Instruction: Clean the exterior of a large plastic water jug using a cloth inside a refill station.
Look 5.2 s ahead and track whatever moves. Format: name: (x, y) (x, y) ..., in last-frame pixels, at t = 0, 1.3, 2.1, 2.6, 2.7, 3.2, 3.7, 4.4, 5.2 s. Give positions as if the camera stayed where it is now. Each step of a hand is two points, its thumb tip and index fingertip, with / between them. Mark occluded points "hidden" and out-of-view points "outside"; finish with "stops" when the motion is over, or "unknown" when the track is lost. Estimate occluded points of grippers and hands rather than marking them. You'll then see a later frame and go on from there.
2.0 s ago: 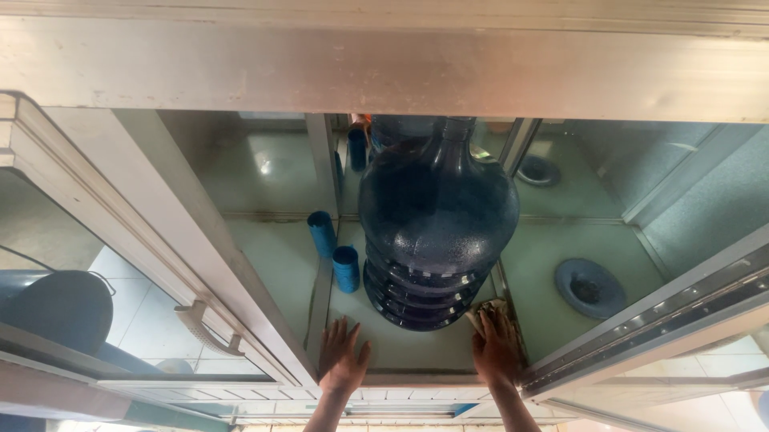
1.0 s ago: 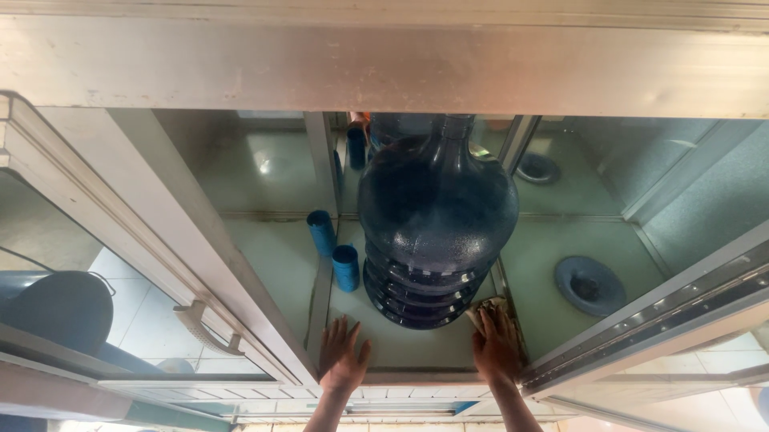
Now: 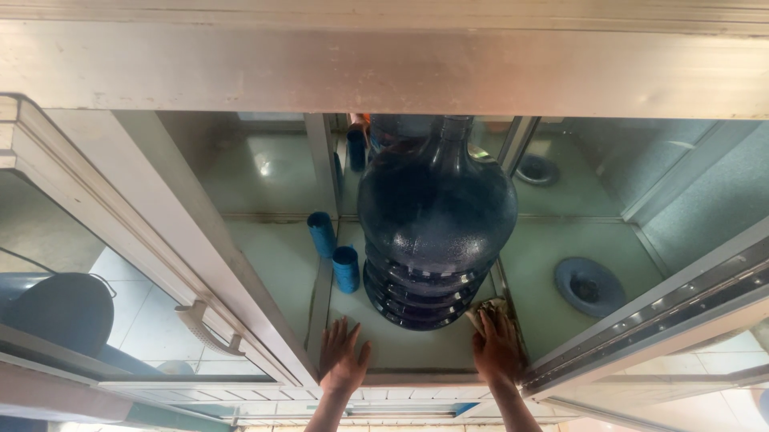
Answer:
brownish cleaning cloth: (495, 319) (494, 318) (494, 317) (494, 317) (494, 317) (494, 317) (494, 321) (384, 359) (422, 357)
left hand: (368, 342)/(360, 323) (369, 341)/(359, 323) (368, 341)/(359, 322) (368, 340)/(359, 321) (368, 340)/(359, 322) (369, 340)/(360, 322) (371, 342)/(361, 323) (360, 375)/(343, 342) (362, 394)/(341, 349)
right hand: (477, 333)/(483, 308) (476, 331)/(483, 307) (477, 331)/(483, 307) (477, 332)/(483, 306) (478, 333)/(483, 307) (477, 332)/(484, 307) (476, 331)/(484, 309) (374, 374)/(370, 351) (416, 367)/(406, 351)

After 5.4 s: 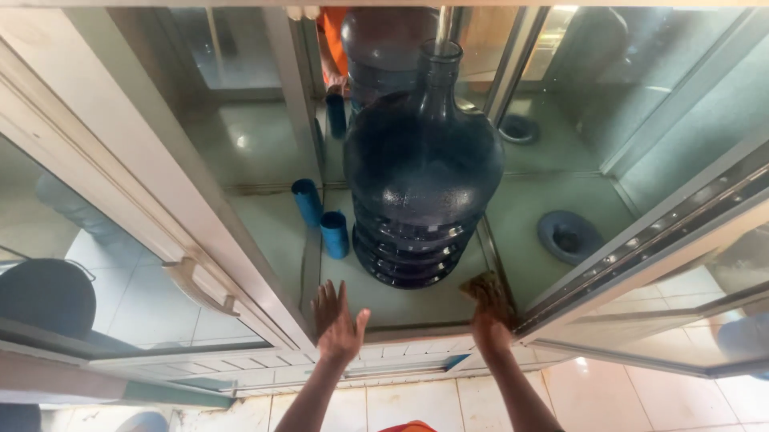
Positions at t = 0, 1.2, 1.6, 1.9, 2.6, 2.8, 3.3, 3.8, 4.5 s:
brownish cleaning cloth: (487, 294) (487, 270) stops
left hand: (367, 312)/(341, 284) (368, 299)/(346, 277) stops
right hand: (486, 307)/(483, 297) (466, 285)/(474, 260) stops

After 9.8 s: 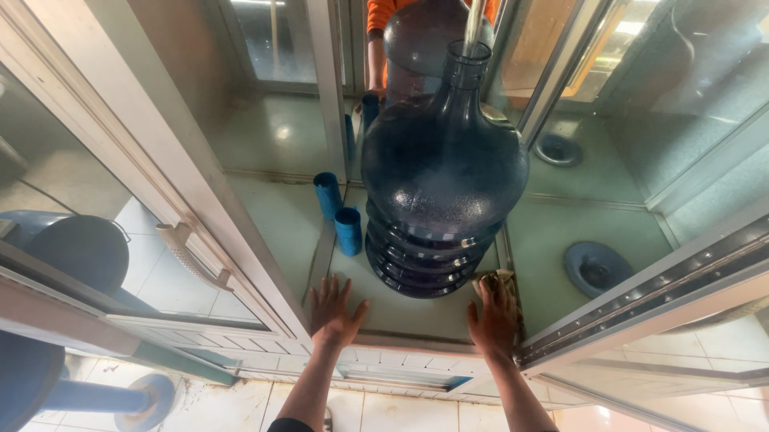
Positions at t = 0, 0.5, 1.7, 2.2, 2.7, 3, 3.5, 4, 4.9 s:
right hand: (473, 302)/(483, 278) (473, 302)/(483, 278) (473, 302)/(483, 279) (472, 302)/(483, 278) (473, 304)/(484, 279) (473, 302)/(483, 277) (475, 308)/(485, 281) (463, 315)/(482, 290) (467, 314)/(484, 286)

